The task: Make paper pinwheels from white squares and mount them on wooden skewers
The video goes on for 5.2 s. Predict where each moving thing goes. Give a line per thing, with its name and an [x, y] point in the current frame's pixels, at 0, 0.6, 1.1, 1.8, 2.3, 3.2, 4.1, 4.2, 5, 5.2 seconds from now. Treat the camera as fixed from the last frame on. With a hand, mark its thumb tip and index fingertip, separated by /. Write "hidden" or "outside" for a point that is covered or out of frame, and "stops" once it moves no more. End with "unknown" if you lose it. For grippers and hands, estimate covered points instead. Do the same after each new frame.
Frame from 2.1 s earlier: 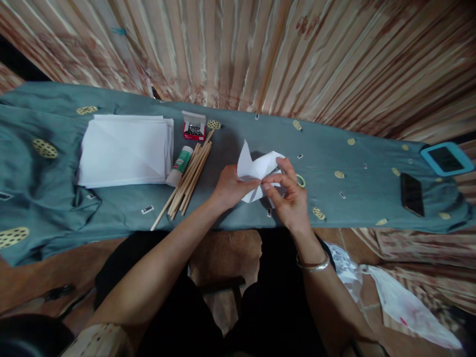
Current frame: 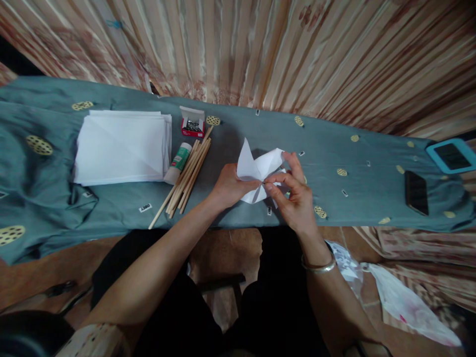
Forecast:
right hand: [267, 185]/[266, 185] [266, 185]/[266, 186] [266, 186]/[265, 186] [266, 184]/[266, 186] [264, 184]/[287, 157] [261, 180]/[281, 157] [258, 178]/[276, 157] [259, 177]/[276, 157] [259, 179]/[270, 164] [258, 179]/[269, 162]

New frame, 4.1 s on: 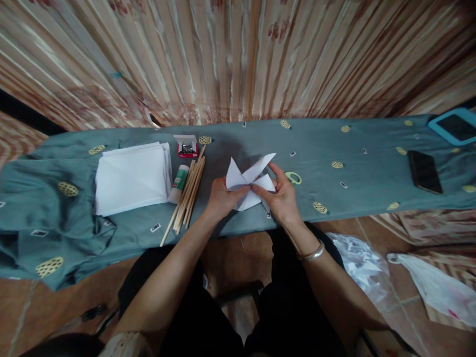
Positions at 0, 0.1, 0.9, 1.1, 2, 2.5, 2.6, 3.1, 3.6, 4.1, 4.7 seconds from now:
white paper pinwheel: [249, 182] [249, 183] [250, 181] [249, 181] [249, 183] [254, 180] [256, 179] [265, 183] [267, 183] [269, 183] [270, 192]
wooden skewer: hidden hidden hidden hidden hidden hidden hidden hidden hidden [210, 195] [226, 179]
left hand: [249, 188]/[247, 183] [249, 188]/[246, 184] [250, 188]/[247, 184] [249, 186]/[247, 183] [250, 188]/[248, 182] [254, 188]/[248, 179] [242, 177]/[240, 170] [197, 179]/[199, 181] [193, 177]/[195, 180] [195, 175]/[197, 177] [224, 182]/[228, 173]
right hand: [251, 186]/[267, 163] [251, 185]/[266, 163] [251, 187]/[261, 172] [250, 188]/[260, 169] [252, 188]/[261, 167] [256, 184]/[266, 165] [259, 184]/[269, 166] [268, 188]/[277, 169] [270, 189]/[278, 170] [272, 188]/[281, 170] [275, 201]/[284, 175]

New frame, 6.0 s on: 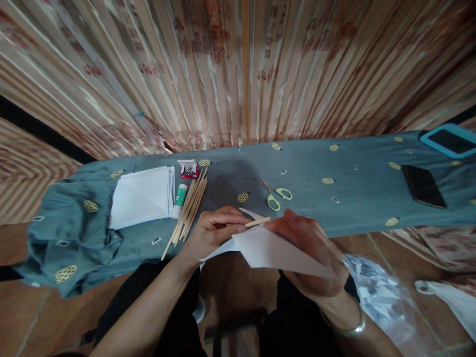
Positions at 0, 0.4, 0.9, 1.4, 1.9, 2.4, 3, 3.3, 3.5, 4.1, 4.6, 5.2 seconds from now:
white paper pinwheel: [268, 248] [268, 250] [267, 250] [268, 250] [267, 251] [266, 246] [266, 247] [266, 247] [265, 247] [263, 218] [255, 215] [251, 211]
left hand: [251, 228]/[253, 224] [252, 228]/[254, 225] [252, 228]/[253, 224] [253, 229]/[253, 225] [253, 229]/[254, 225] [252, 230]/[252, 225] [250, 230]/[251, 225] [251, 230]/[252, 225] [251, 231]/[252, 225] [249, 228]/[248, 222] [247, 229]/[245, 225] [244, 228]/[242, 222]
right hand: [274, 241]/[274, 222] [271, 240]/[278, 218] [272, 243]/[278, 216] [275, 244]/[275, 219] [273, 245]/[282, 215] [273, 238]/[276, 210] [271, 243]/[285, 210] [272, 243]/[283, 210] [273, 241]/[281, 210] [267, 223]/[279, 196] [264, 220]/[271, 194] [256, 216]/[263, 192]

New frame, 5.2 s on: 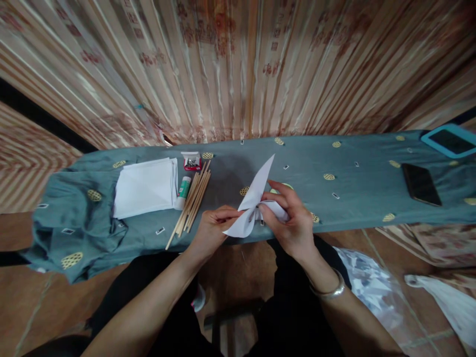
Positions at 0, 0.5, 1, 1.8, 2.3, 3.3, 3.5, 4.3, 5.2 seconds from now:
white paper pinwheel: [255, 203] [242, 188] [233, 184] [236, 187] [238, 190] [242, 201] [243, 207] [241, 224] [243, 226]
wooden skewer: hidden [223, 241] [219, 235] [222, 234] [221, 235] [224, 249] [227, 261] [236, 272] [236, 271]
left hand: [248, 219]/[246, 214] [240, 222]/[240, 210] [234, 216]/[230, 211] [236, 218]/[233, 215] [236, 221]/[235, 214] [239, 236]/[235, 232] [242, 243]/[240, 238] [244, 254]/[243, 244] [245, 252]/[242, 247]
right hand: [260, 208]/[267, 185] [249, 188]/[248, 168] [235, 182]/[235, 160] [237, 177]/[240, 155] [241, 191]/[238, 168] [245, 202]/[250, 199] [245, 209]/[252, 208] [243, 223]/[250, 221] [246, 223]/[252, 224]

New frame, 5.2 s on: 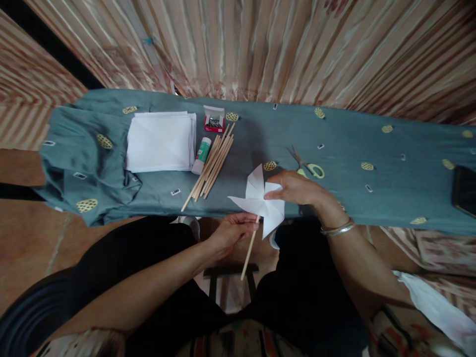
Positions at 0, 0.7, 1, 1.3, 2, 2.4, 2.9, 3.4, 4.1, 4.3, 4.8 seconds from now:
right hand: [265, 198]/[271, 200] [267, 196]/[265, 190] [270, 189]/[264, 178] [278, 205]/[272, 202] [269, 198]/[270, 206] [264, 196]/[265, 168] unknown

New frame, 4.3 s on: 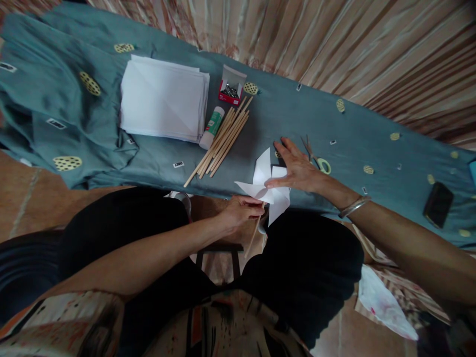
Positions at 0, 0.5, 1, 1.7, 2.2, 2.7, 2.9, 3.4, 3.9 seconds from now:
white paper pinwheel: [266, 186] [266, 186] [265, 185] [277, 182] [299, 146] [304, 128] [307, 119] [303, 109] [308, 112]
wooden skewer: [257, 228] [257, 228] [258, 226] [258, 229] [264, 195] hidden hidden hidden [268, 168]
left hand: [270, 214]/[267, 206] [271, 213]/[266, 207] [272, 213]/[267, 207] [274, 214]/[272, 208] [286, 184]/[281, 172] unknown
right hand: [265, 186]/[271, 142] [265, 184]/[271, 141] [266, 184]/[271, 141] [282, 167]/[293, 125] [343, 149]/[367, 117] [258, 184]/[256, 171] [249, 176]/[245, 180] [260, 171]/[249, 168] [312, 150]/[302, 129]

